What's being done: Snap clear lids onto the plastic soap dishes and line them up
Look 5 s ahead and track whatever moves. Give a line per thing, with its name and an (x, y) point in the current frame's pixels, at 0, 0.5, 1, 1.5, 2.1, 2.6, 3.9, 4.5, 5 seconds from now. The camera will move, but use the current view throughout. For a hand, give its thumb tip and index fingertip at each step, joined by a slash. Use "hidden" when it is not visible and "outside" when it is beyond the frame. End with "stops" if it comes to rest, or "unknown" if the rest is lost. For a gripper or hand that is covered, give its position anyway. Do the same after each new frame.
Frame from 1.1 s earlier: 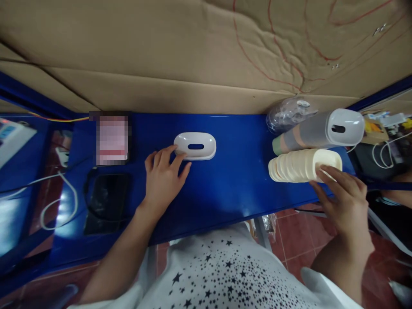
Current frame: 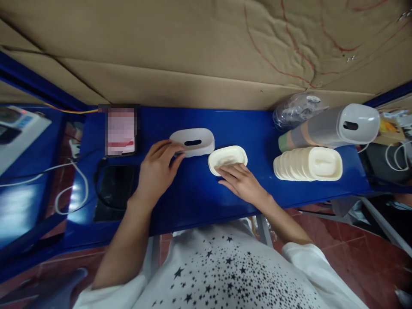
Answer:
grey slotted soap dish: (192, 142) (225, 156) (221, 159) (230, 161) (230, 161) (230, 161) (221, 159) (220, 160) (183, 128)
cream soap dish tray: (228, 160) (228, 169) (221, 159) (222, 159) (222, 159) (222, 159) hidden hidden (184, 128)
clear lid with sticker: hidden hidden hidden (309, 106) (308, 104) (305, 100) (221, 156) (220, 158) (183, 125)
left hand: (185, 154)/(185, 151) (219, 173)/(222, 171) (211, 176)/(219, 171) (285, 118)/(303, 103) (301, 117)/(311, 97) (303, 109)/(310, 93) (210, 173)/(216, 158) (212, 174)/(215, 159) (177, 139)/(179, 124)
right hand: (222, 181)/(215, 173) (243, 165)/(246, 148) (234, 175)/(229, 159) (240, 191)/(242, 171) (241, 191)/(239, 175) (242, 191)/(239, 175) (235, 171)/(229, 159) (234, 173)/(228, 160) (230, 177)/(228, 156)

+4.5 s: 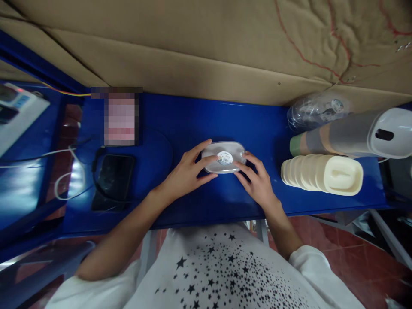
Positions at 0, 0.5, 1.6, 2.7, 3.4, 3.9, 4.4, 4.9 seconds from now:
grey slotted soap dish: (223, 159) (186, 121) (166, 106) stops
cream soap dish tray: hidden (187, 121) (167, 105) stops
clear lid with sticker: (224, 157) (185, 117) (164, 101) stops
grey slotted soap dish: (391, 133) (391, 133) (391, 133) (391, 133) (396, 133) outside (230, 149) (233, 149)
clear lid with sticker: (321, 108) (321, 108) (321, 108) (334, 88) (188, 146) (183, 147) stops
left hand: (214, 174)/(218, 159) (178, 133)/(182, 116) (304, 125)/(338, 105) (320, 105)/(339, 89) (175, 168)/(184, 151) (170, 168)/(177, 153) (177, 174)/(187, 164) (201, 171)/(210, 160)
right hand: (238, 174)/(232, 161) (232, 178)/(232, 157) (245, 191)/(243, 174) (245, 190)/(240, 177) (363, 160)/(382, 140) (368, 169)/(405, 157) (238, 174)/(225, 161) (327, 195)/(329, 186)

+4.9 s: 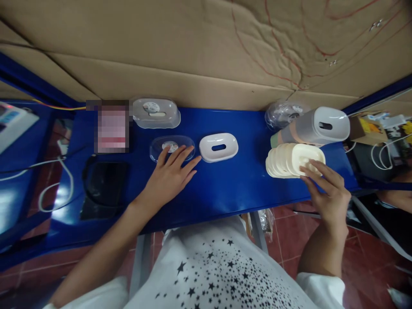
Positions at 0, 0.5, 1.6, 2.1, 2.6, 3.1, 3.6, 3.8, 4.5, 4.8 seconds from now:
grey slotted soap dish: (219, 147) (219, 147) (202, 170) (201, 179) (199, 180) (203, 178) (201, 179) (200, 179) (204, 137) (196, 118)
cream soap dish tray: (308, 160) (315, 164) (202, 189) (202, 179) (200, 180) hidden hidden hidden (205, 138) (196, 119)
clear lid with sticker: (172, 148) (172, 148) (172, 148) (172, 148) (174, 149) (202, 177) (200, 178) (199, 178) (203, 134) (194, 113)
left hand: (192, 170)/(200, 159) (195, 172)/(203, 156) (193, 196)/(190, 174) (189, 199)/(194, 191) (173, 157)/(174, 137) (204, 196)/(202, 173) (197, 200)/(200, 189) (197, 200)/(198, 189) (191, 188)/(197, 176) (186, 190)/(192, 183)
right hand: (303, 178)/(301, 169) (295, 190)/(299, 183) (223, 180)/(209, 177) (221, 190)/(208, 190) (223, 185)/(213, 174) (224, 186)/(211, 172) (219, 192)/(205, 180) (218, 189)/(202, 181) (213, 151)/(206, 137) (205, 131)/(199, 116)

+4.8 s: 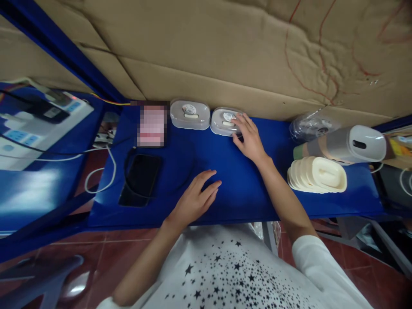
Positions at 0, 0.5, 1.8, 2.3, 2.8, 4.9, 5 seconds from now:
grey slotted soap dish: (366, 143) (366, 143) (366, 143) (368, 143) hidden (232, 172) (233, 172)
cream soap dish tray: (329, 174) (329, 174) (231, 175) stops
clear lid with sticker: (313, 124) (313, 124) (313, 124) (313, 124) (313, 124) (324, 118) (322, 117)
left hand: (214, 190)/(221, 184) (214, 189)/(221, 183) (219, 191)/(223, 187) stops
right hand: (234, 135)/(230, 122) (278, 178)/(285, 156) (260, 188)/(249, 179) (342, 157)/(350, 147) unknown

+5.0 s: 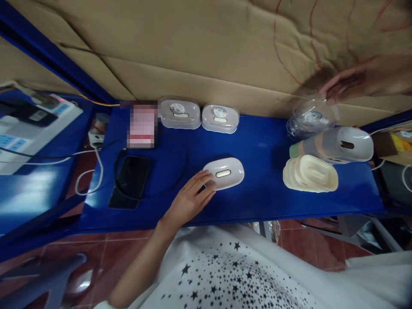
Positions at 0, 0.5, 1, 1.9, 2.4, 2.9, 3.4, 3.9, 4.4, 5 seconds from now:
grey slotted soap dish: (223, 173) (222, 173) (226, 172) (230, 171) (257, 132) (255, 124) stops
cream soap dish tray: (223, 173) (222, 173) (220, 173) (245, 145) (257, 133) (254, 124) stops
clear lid with sticker: (314, 114) (225, 181) (227, 171) (231, 169) (260, 128) (258, 120) stops
cream soap dish tray: (319, 173) (319, 173) (319, 173) (319, 173) (319, 173) (319, 173) (319, 173) (320, 169) (236, 175) (228, 170)
left hand: (212, 191)/(217, 187) (219, 210)/(215, 186) (222, 191)/(226, 175) (220, 183)/(228, 176) (219, 171)/(223, 163) (219, 175)/(224, 169) (220, 173)/(224, 168) (222, 178)/(226, 173) (227, 194)/(236, 179) (221, 183)/(227, 172)
right hand: (385, 87)/(334, 126) (242, 201)/(238, 190) (237, 188)/(236, 167) (243, 185)/(236, 171) (264, 144)/(267, 128) (300, 155)/(298, 132) unknown

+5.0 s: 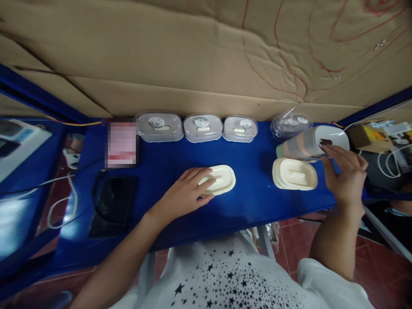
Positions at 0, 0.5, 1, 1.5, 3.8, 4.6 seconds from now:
grey slotted soap dish: (331, 141) (266, 161) (224, 175) (221, 175) (219, 177) (220, 181)
clear lid with sticker: (292, 123) (292, 123) (292, 123) (292, 123) (291, 121) (234, 158)
left hand: (212, 193)/(217, 181) (212, 191)/(219, 171) (213, 193)/(217, 168) (210, 194)/(214, 178) (212, 193)/(212, 190) (213, 196)/(215, 189)
right hand: (326, 159)/(323, 144) (271, 183)/(261, 175) (222, 192)/(211, 188) (233, 191)/(223, 182) (290, 117)/(306, 107) (235, 156)/(235, 153)

